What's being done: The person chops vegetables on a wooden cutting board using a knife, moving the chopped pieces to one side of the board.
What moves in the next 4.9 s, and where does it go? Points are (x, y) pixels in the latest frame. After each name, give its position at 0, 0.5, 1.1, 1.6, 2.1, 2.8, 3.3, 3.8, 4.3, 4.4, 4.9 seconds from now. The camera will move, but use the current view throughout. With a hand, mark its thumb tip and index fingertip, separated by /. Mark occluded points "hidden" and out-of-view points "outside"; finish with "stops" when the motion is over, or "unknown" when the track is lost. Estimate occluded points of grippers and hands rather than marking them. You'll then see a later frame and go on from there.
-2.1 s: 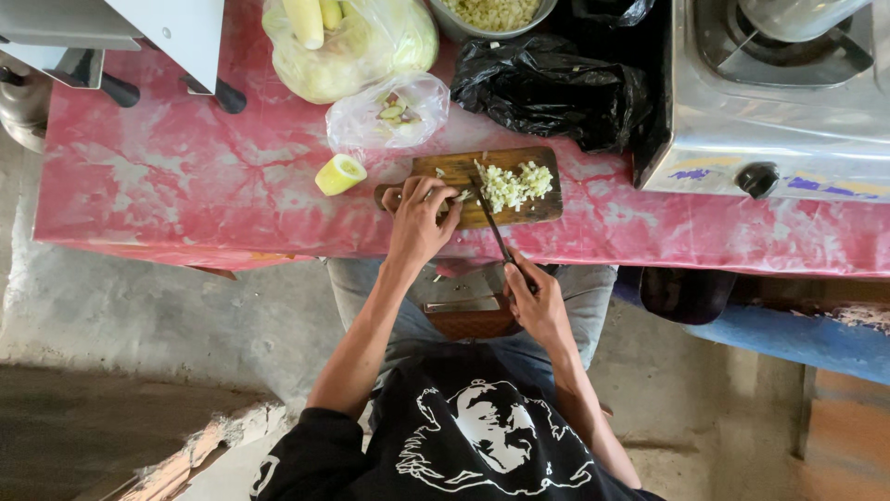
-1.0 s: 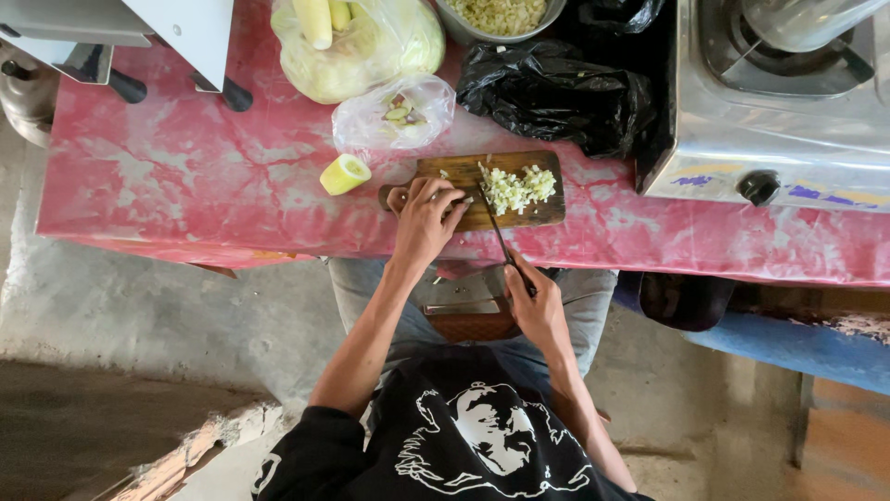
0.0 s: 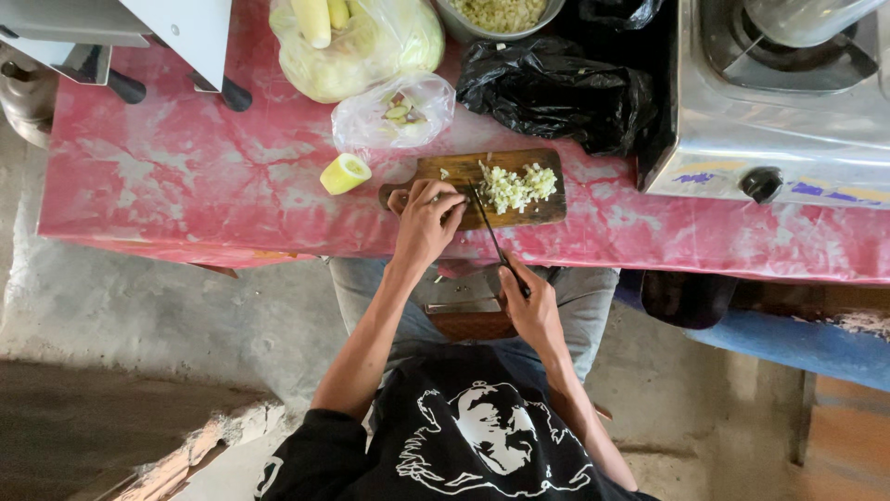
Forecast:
black-handled kitchen knife: (496, 242) (491, 243) (491, 242) (491, 242) (491, 244) (496, 244) (505, 241) (524, 256) (496, 245) (503, 242) (503, 240)
left hand: (461, 207)/(462, 199) (460, 205)/(460, 198) (459, 207)/(457, 199) (459, 208)/(458, 200) (459, 208)/(459, 201) (461, 210)/(464, 201) (469, 223)/(493, 205) (465, 205)/(478, 176) (445, 180)/(446, 168) (446, 179)/(449, 173) (463, 194)/(465, 186)
right hand: (502, 272)/(502, 250) (499, 274)/(499, 252) (502, 274)/(500, 256) (503, 276)/(501, 257) (501, 277)/(500, 257) (501, 273)/(506, 248) (509, 276)/(519, 246) (531, 293)/(537, 268) (504, 274)/(505, 255) stops

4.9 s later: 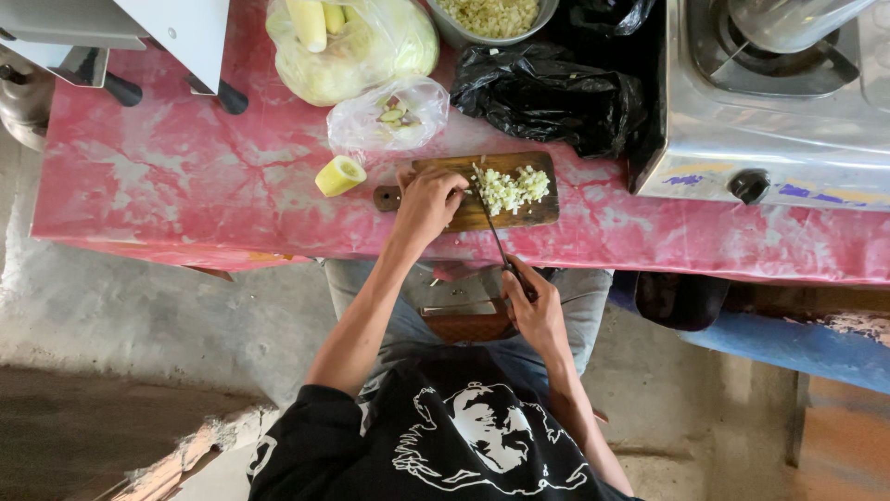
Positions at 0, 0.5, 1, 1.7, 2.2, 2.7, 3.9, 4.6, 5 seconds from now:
left hand: (459, 196)/(461, 188) (457, 194)/(457, 185) (459, 195)/(459, 185) (467, 204)/(471, 180) (476, 213)/(503, 190) (458, 210)/(456, 192) stops
right hand: (505, 276)/(504, 257) (498, 270)/(500, 250) (501, 271)/(501, 251) (504, 271)/(511, 246) (516, 274)/(525, 247) (522, 277)/(525, 256) (505, 275)/(503, 258) stops

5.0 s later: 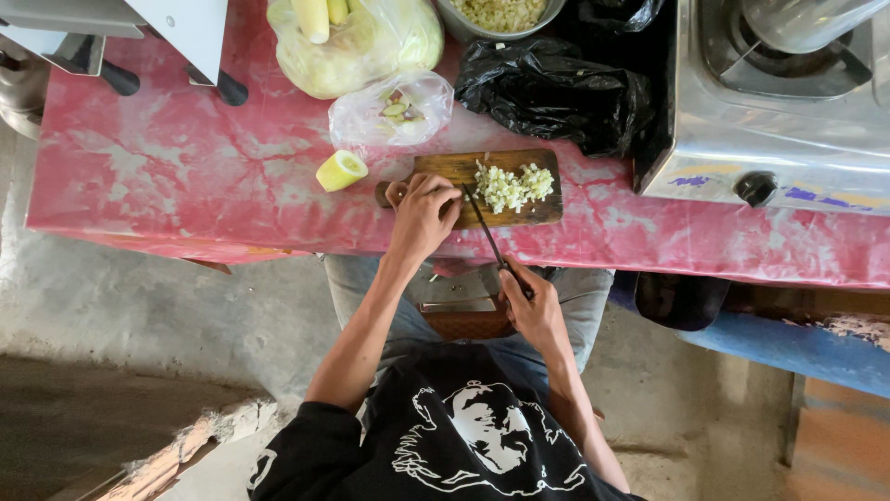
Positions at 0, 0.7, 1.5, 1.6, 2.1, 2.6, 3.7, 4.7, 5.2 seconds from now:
left hand: (458, 204)/(458, 195) (455, 204)/(456, 193) (454, 203)/(455, 190) (453, 202)/(451, 195) (458, 203)/(459, 199) (459, 206)/(462, 200) (458, 205)/(459, 198) (456, 207)/(458, 200) (457, 207)/(482, 195)

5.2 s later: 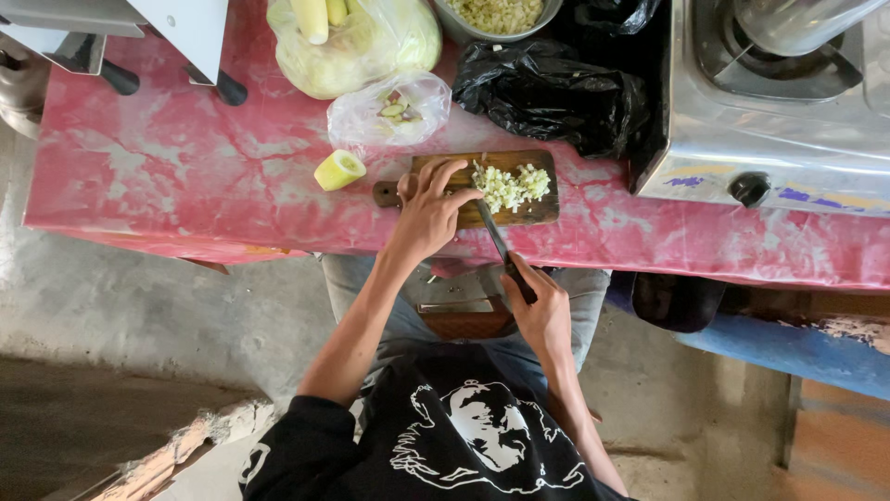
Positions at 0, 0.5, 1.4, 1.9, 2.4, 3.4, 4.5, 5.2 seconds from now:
bunch of pale vegetable strips: hidden hidden (423, 195) (425, 203) (430, 197) (443, 194) (438, 195) (435, 200)
left hand: (452, 208)/(477, 195) (446, 179)/(468, 165) (442, 179)/(442, 186) (433, 217)/(427, 191) (436, 200)/(428, 191) (451, 201)/(452, 198) (444, 200)/(443, 192) (450, 211)/(447, 197)
right hand: (504, 278)/(513, 250) (508, 282)/(519, 254) (497, 280)/(495, 260) stops

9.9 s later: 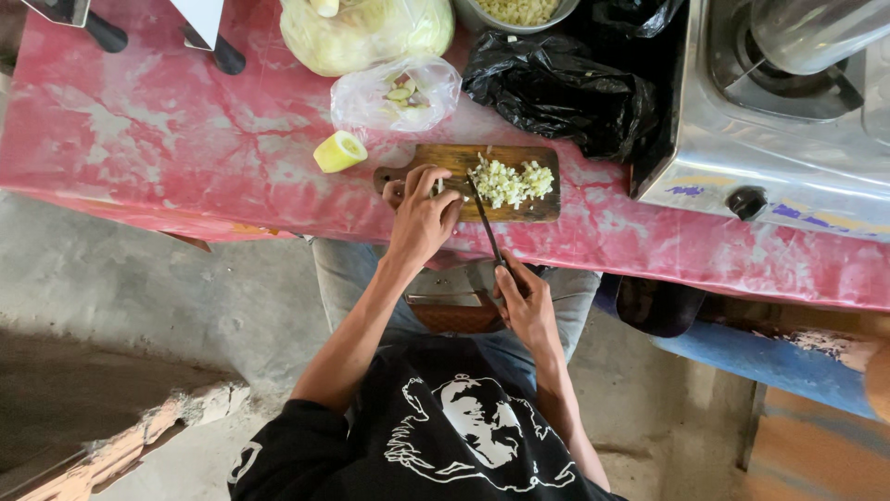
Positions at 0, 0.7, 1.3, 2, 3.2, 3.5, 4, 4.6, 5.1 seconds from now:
black-handled kitchen knife: (492, 239) (484, 241) (473, 245) (483, 238) (484, 241) stops
left hand: (458, 206)/(457, 202) (457, 205)/(457, 199) (433, 199)/(426, 184) (447, 202)/(446, 197) stops
right hand: (500, 271)/(500, 250) (492, 274)/(490, 254) (483, 278)/(482, 256) (491, 273)/(493, 253) stops

